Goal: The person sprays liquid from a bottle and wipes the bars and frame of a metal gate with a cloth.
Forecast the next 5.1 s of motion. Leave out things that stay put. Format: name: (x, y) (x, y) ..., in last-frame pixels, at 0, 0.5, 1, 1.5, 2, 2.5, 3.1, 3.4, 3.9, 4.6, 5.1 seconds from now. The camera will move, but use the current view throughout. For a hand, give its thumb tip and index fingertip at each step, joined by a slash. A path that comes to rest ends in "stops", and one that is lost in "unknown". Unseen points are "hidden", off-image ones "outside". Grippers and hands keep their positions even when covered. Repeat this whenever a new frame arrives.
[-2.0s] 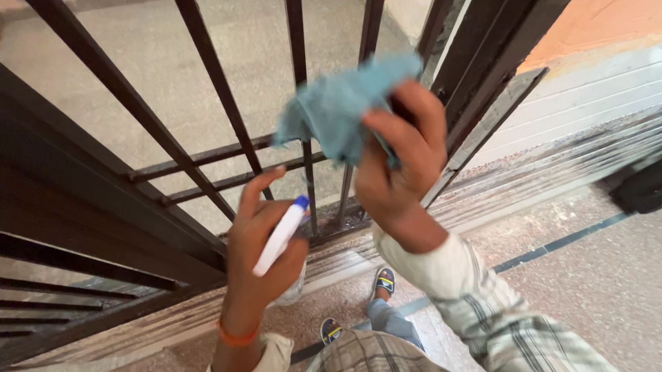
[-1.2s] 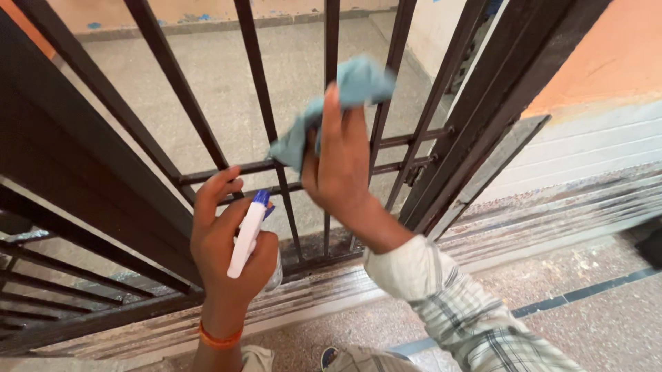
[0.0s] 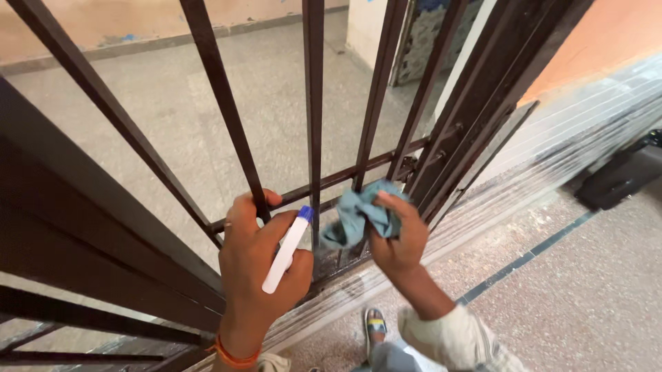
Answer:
clear spray bottle with white and blue trigger head: (287, 255) (282, 249) (283, 249) (285, 246) (286, 251) (291, 246) (278, 253) (280, 250) (275, 254) stops
blue cloth: (361, 214) (368, 167) (349, 217) (335, 238) (337, 223) (341, 241) (333, 216) (333, 219) (333, 224) (337, 240) (335, 252)
left hand: (295, 245)/(298, 212) (291, 244)/(295, 211) (292, 244)/(296, 210) (293, 242)/(295, 206) (293, 245)/(296, 213) (298, 239)/(294, 209) (285, 248)/(285, 220) (287, 246)/(285, 216) (280, 247)/(280, 219) (281, 256)/(281, 225) (280, 256)/(282, 226)
right hand: (370, 208)/(377, 193) (327, 200)/(343, 176) (347, 224)/(349, 210) (330, 242)/(326, 244) (338, 220)/(341, 214) (334, 245)/(332, 244) (333, 211)/(334, 214) (339, 208)/(337, 214) (337, 220)/(335, 220) (333, 237)/(330, 236) (327, 249)/(322, 251)

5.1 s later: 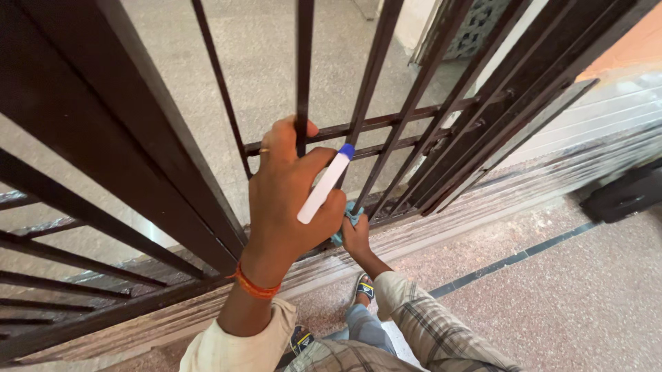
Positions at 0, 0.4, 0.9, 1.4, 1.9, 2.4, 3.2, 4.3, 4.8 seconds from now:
clear spray bottle with white and blue trigger head: (324, 188) (332, 191) (317, 206) (318, 205) (322, 202) (332, 200) (337, 198) (334, 193) (341, 188)
blue cloth: (351, 218) (366, 230) (342, 83) (375, 133) (332, 213) (345, 195) (322, 263) (318, 214) (343, 188)
left hand: (331, 190)/(337, 162) (337, 192)/(346, 165) (328, 206)/(350, 182) (329, 206)/(346, 181) (332, 203)/(343, 176) (340, 199)/(350, 173) (343, 203)/(349, 172) (345, 192)/(347, 164) (351, 188)/(356, 161)
right hand: (343, 214)/(338, 216) (369, 239)/(369, 230) (350, 108)/(359, 90) (325, 184)/(359, 150) (322, 241)/(319, 217) (327, 191)/(329, 192) (316, 237)/(318, 222) (311, 231)/(313, 220) (334, 192)/(331, 190)

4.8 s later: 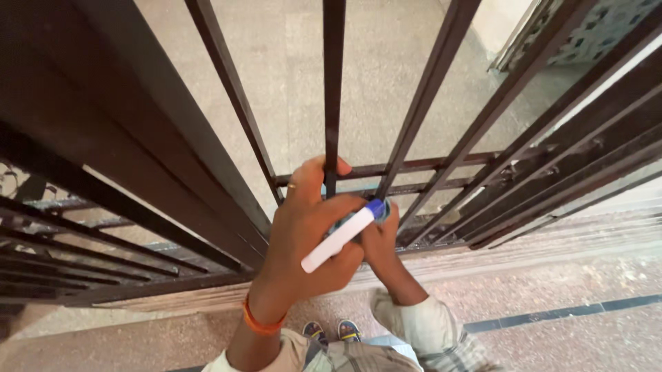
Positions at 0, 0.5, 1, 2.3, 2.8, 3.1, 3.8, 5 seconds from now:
clear spray bottle with white and blue trigger head: (342, 239) (351, 243) (315, 286) (311, 273) (312, 263) (302, 259) (306, 243) (305, 243)
blue cloth: (370, 212) (359, 227) (402, 259) (406, 107) (395, 139) (398, 197) (358, 235) (338, 245)
left hand: (355, 239)/(365, 211) (355, 246)/(367, 212) (326, 281)/(349, 256) (320, 265)/(349, 251) (319, 258)/(352, 236) (316, 254)/(347, 233) (323, 246)/(343, 218) (316, 254)/(339, 226)
right hand: (359, 214)/(357, 210) (340, 244)/(343, 229) (412, 257)/(408, 244) (440, 80)/(443, 65) (406, 144)/(408, 137) (363, 235)/(375, 221) (353, 231)/(355, 214) (332, 245)/(327, 246)

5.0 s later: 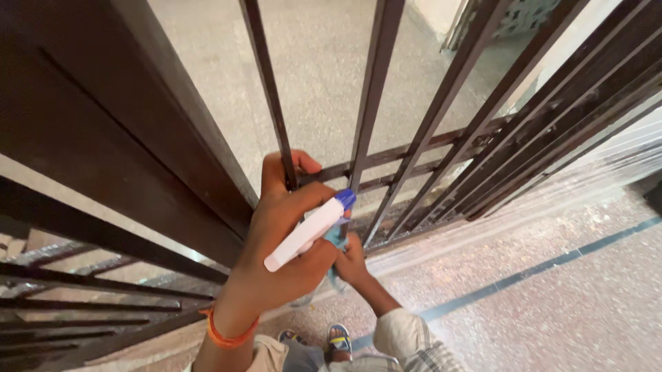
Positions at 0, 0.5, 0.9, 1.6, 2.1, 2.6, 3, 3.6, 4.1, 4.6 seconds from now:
clear spray bottle with white and blue trigger head: (308, 236) (296, 237) (297, 233) (290, 243) (300, 246) (310, 240) (331, 241) (270, 277) (242, 270) (224, 274)
blue cloth: (335, 242) (338, 211) (335, 248) (333, 224) (329, 251) (334, 247) (344, 246) (359, 169) (310, 128) (303, 115)
left hand: (320, 244)/(337, 213) (306, 239)/(324, 210) (307, 240)/(324, 209) (307, 239)/(321, 212) (311, 237)/(332, 213) (321, 234)/(342, 207) (340, 233)/(362, 208) (260, 275)/(282, 225) (243, 262)/(267, 223) (228, 260)/(247, 226)
right hand: (329, 243)/(325, 245) (333, 221)/(333, 213) (321, 241)/(322, 244) (324, 226)/(321, 224) (324, 238)/(322, 238) (330, 237)/(327, 236) (342, 249)/(337, 238) (350, 195)/(342, 181) (310, 172)/(298, 140) (304, 141)/(292, 116)

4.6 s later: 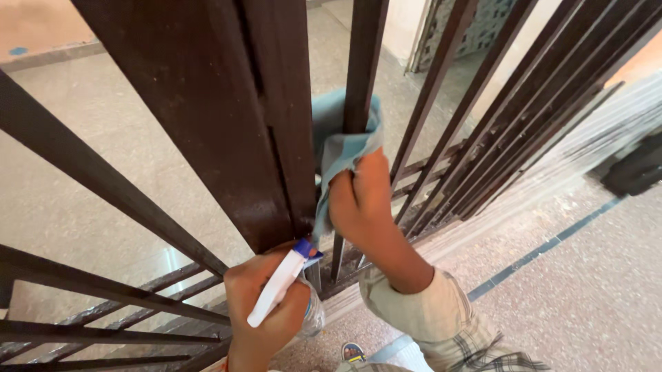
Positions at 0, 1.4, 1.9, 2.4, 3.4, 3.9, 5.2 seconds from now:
blue cloth: (344, 142) (358, 213) (374, 224) (370, 220) (376, 232) (371, 231) (350, 238)
left hand: (290, 280)/(303, 246) (282, 289)/(302, 259) (287, 291)/(306, 262) (290, 291)/(309, 262) (293, 293)/(315, 265) (293, 295)/(314, 266) (297, 288)/(315, 263)
right hand: (346, 164)/(336, 143) (338, 245)/(351, 221) (349, 252)/(351, 223) (358, 254)/(334, 229) (360, 287)/(361, 281) (366, 285)/(362, 275) (348, 252)/(372, 214)

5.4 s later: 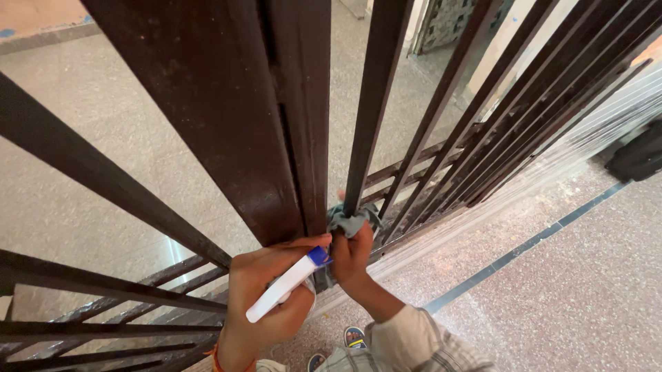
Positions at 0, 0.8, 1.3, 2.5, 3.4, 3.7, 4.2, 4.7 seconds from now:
clear spray bottle with white and blue trigger head: (289, 285) (285, 293) (280, 285) (289, 288) (294, 287) (295, 278) (251, 334) (198, 320)
blue cloth: (351, 219) (338, 218) (331, 252) (342, 227) (344, 240) (334, 265) (363, 283) (305, 180)
left hand: (295, 281)/(314, 256) (288, 289)/(307, 262) (286, 284)/(307, 254) (295, 281)/(312, 253) (298, 278)/(319, 249) (303, 274)/(321, 244) (261, 314)/(261, 295) (199, 306)/(232, 271)
right hand: (340, 225)/(341, 216) (331, 220)/(322, 210) (323, 248)/(321, 236) (333, 233)/(335, 219) (333, 238)/(336, 227) (335, 255)/(332, 253) (370, 284)/(355, 265) (275, 230)/(288, 177)

